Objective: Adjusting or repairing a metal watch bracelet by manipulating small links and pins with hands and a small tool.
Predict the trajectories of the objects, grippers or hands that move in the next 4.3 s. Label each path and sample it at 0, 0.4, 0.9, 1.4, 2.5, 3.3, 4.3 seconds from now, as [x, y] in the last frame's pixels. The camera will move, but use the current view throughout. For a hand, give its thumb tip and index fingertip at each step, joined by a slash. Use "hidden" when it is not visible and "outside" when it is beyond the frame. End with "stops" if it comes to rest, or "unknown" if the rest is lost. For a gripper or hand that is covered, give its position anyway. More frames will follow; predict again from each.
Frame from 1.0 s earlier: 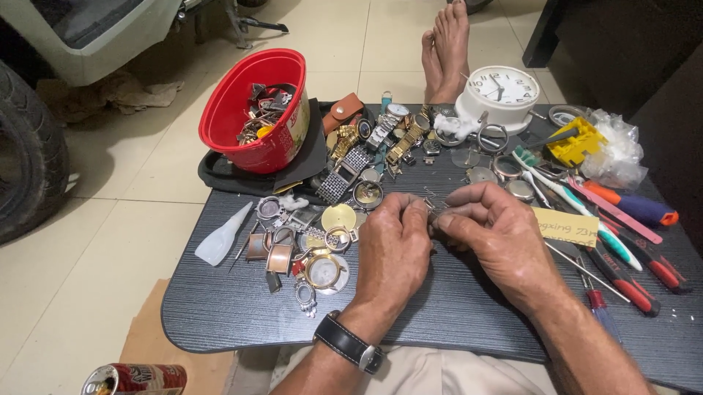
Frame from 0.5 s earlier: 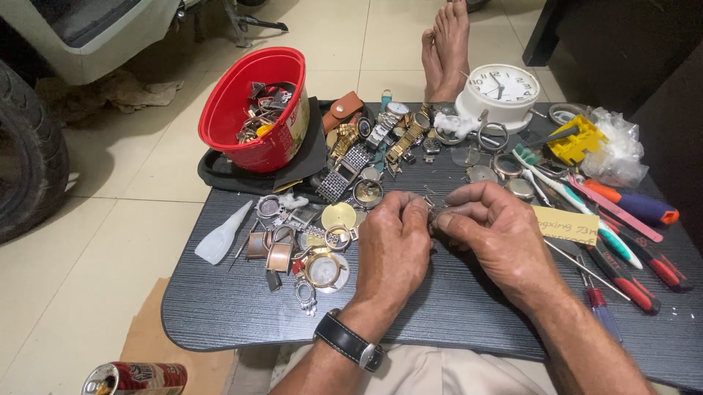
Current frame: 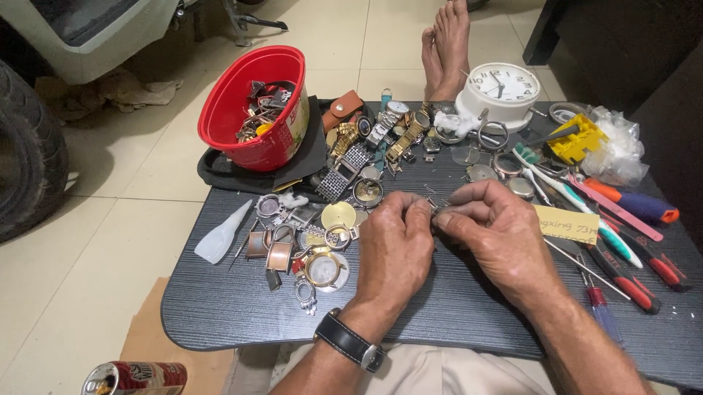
small metal watch bracelet piece: [433, 216] [433, 215] [433, 215] [439, 216] [451, 201] [434, 213] [436, 207]
right hand: [440, 223]/[454, 202] [444, 219]/[455, 201] [442, 217]/[457, 199] [446, 206]/[435, 204] [462, 201]/[452, 205] [451, 220]/[442, 201] [443, 212]/[436, 209]

